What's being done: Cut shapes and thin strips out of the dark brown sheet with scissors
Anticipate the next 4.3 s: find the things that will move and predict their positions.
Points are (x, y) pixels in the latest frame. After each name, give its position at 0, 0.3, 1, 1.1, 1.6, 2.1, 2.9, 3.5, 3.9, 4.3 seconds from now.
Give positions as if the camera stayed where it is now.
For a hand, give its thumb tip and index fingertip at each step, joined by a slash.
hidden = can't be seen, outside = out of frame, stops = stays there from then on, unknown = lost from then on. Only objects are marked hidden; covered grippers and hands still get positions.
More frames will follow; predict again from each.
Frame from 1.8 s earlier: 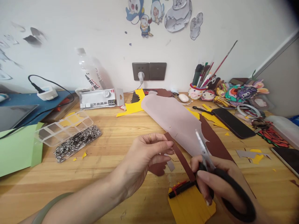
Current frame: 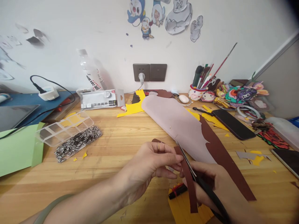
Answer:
black-handled scissors: (196, 179) (196, 179) (214, 159) (213, 163) (221, 152) (216, 154) (212, 161) (223, 156) (216, 157) (206, 163)
thin dark brown strip: (189, 178) (189, 178) (171, 178) (175, 172) (181, 149) (179, 144) (177, 145) (182, 157) (186, 173) (179, 152)
left hand: (185, 158)/(181, 161) (186, 157)/(181, 161) (181, 166)/(182, 166) (182, 170)/(183, 171) (172, 149)/(170, 147) (166, 136)/(162, 133) (163, 130)/(162, 129) (167, 141)/(178, 155) (184, 177)/(186, 180) (182, 152)/(180, 153)
right hand: (180, 179)/(173, 183) (180, 178)/(175, 180) (192, 161)/(190, 150) (190, 164)/(190, 151) (198, 148)/(201, 141) (195, 153)/(197, 146) (190, 158)/(194, 151) (201, 156)/(200, 146) (197, 158)/(195, 147) (189, 163)/(184, 154)

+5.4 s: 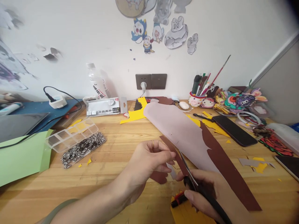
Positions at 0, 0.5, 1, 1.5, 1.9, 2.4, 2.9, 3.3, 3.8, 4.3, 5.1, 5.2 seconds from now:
left hand: (176, 153)/(170, 159) (177, 153)/(170, 159) (176, 153)/(172, 156) (176, 153)/(171, 157) (177, 153)/(173, 157) (178, 153)/(173, 156) (179, 156)/(177, 142) (179, 156)/(178, 143) (179, 155)/(178, 147) (177, 154)/(176, 144) stops
right hand: (183, 192)/(175, 184) (183, 190)/(180, 189) (183, 190)/(183, 192) (184, 187)/(183, 194) (184, 187)/(184, 195) (185, 188)/(182, 188) (186, 188)/(185, 191) (181, 192)/(181, 193) (182, 193)/(179, 191) (180, 189)/(178, 189) (183, 187)/(181, 192) (183, 187)/(181, 192)

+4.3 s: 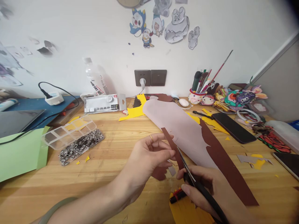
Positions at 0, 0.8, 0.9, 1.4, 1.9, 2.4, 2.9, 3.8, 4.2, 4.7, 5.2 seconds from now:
thin dark brown strip: (175, 150) (175, 150) (175, 150) (174, 150) (176, 152) (179, 156) (177, 153) stops
left hand: (177, 151)/(176, 141) (178, 150)/(176, 141) (178, 150)/(176, 141) (178, 150)/(177, 143) (178, 152)/(178, 140) (179, 158)/(179, 144) (177, 150)/(177, 147) (177, 152)/(176, 149) (177, 153)/(177, 150) (176, 151)/(176, 148) (177, 151)/(176, 146)
right hand: (179, 185)/(177, 185) (182, 184)/(180, 188) (182, 183)/(180, 188) (183, 182)/(181, 189) (181, 184)/(181, 190) (181, 185)/(178, 192) (181, 185)/(181, 192) (180, 185)/(174, 188) (180, 185)/(176, 189) stops

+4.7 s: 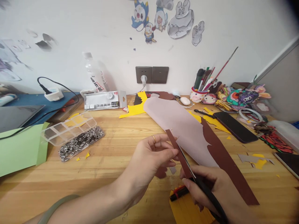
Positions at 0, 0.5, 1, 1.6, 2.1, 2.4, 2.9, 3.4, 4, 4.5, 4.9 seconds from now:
thin dark brown strip: (179, 153) (179, 153) (182, 158) (182, 158) (182, 157) (181, 157) (184, 162) (184, 163) (185, 163) (183, 165) (184, 166)
left hand: (178, 149)/(178, 146) (179, 149)/(178, 144) (181, 154)/(181, 147) (182, 154)/(181, 147) (182, 153)/(180, 144) (176, 144)/(174, 149) (177, 148)/(177, 155) (177, 150)/(177, 157) (178, 149)/(179, 157) (176, 146)/(175, 154) (177, 148)/(176, 156)
right hand: (182, 179)/(177, 186) (184, 180)/(178, 186) (184, 184)/(181, 189) (188, 188)/(178, 187) (193, 190)/(182, 191) (189, 188)/(183, 191) (180, 180)/(176, 186) (181, 181)/(178, 189) (189, 190)/(182, 191) (185, 184)/(182, 192) (185, 186)/(180, 191)

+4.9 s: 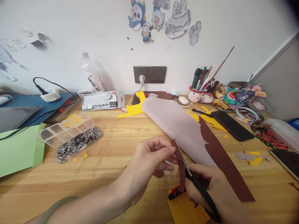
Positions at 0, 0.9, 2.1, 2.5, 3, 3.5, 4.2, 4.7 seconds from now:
black-handled scissors: (191, 176) (192, 176) (206, 160) (221, 150) (217, 152) (207, 164) (195, 177) (193, 175)
thin dark brown strip: (181, 164) (183, 168) (178, 176) (182, 154) (181, 152) (186, 172) (178, 166) (180, 170)
left hand: (175, 147)/(174, 155) (177, 151)/(176, 159) (184, 172)/(185, 169) (175, 158)/(173, 154) (170, 153)/(174, 143) (190, 175)/(188, 175) (183, 153)/(178, 154) (183, 157)/(178, 162)
right hand: (183, 185)/(178, 189) (183, 182)/(177, 187) (187, 161)/(187, 150) (202, 147)/(204, 139) (197, 152)/(198, 142) (188, 166)/(187, 154) (182, 185)/(179, 179) (181, 181)/(177, 178)

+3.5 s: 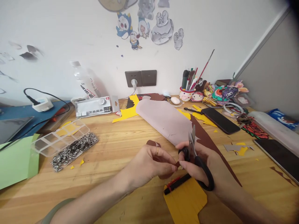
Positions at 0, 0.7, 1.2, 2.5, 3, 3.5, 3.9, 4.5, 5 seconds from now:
black-handled scissors: (194, 157) (185, 169) (183, 168) (185, 169) (186, 167) (198, 155) (197, 156) (198, 158) (183, 170)
thin dark brown strip: (177, 166) (168, 160) (170, 164) (164, 163) (161, 159) (172, 156) (170, 157) (163, 150) (155, 144)
left hand: (179, 168)/(178, 169) (172, 149)/(168, 150) (172, 152)/(169, 157) (170, 149)/(166, 154) (170, 148)/(166, 152) (172, 154)/(172, 157) (168, 145)/(165, 152) (177, 157)/(173, 158) (169, 148)/(166, 149)
right hand: (179, 160)/(177, 150) (174, 178)/(171, 173) (173, 175)/(169, 173) (176, 174)/(172, 172) (176, 174)/(177, 174) (178, 158)/(178, 150) (179, 158)/(180, 150) (178, 158)/(181, 149) (170, 175)/(167, 169)

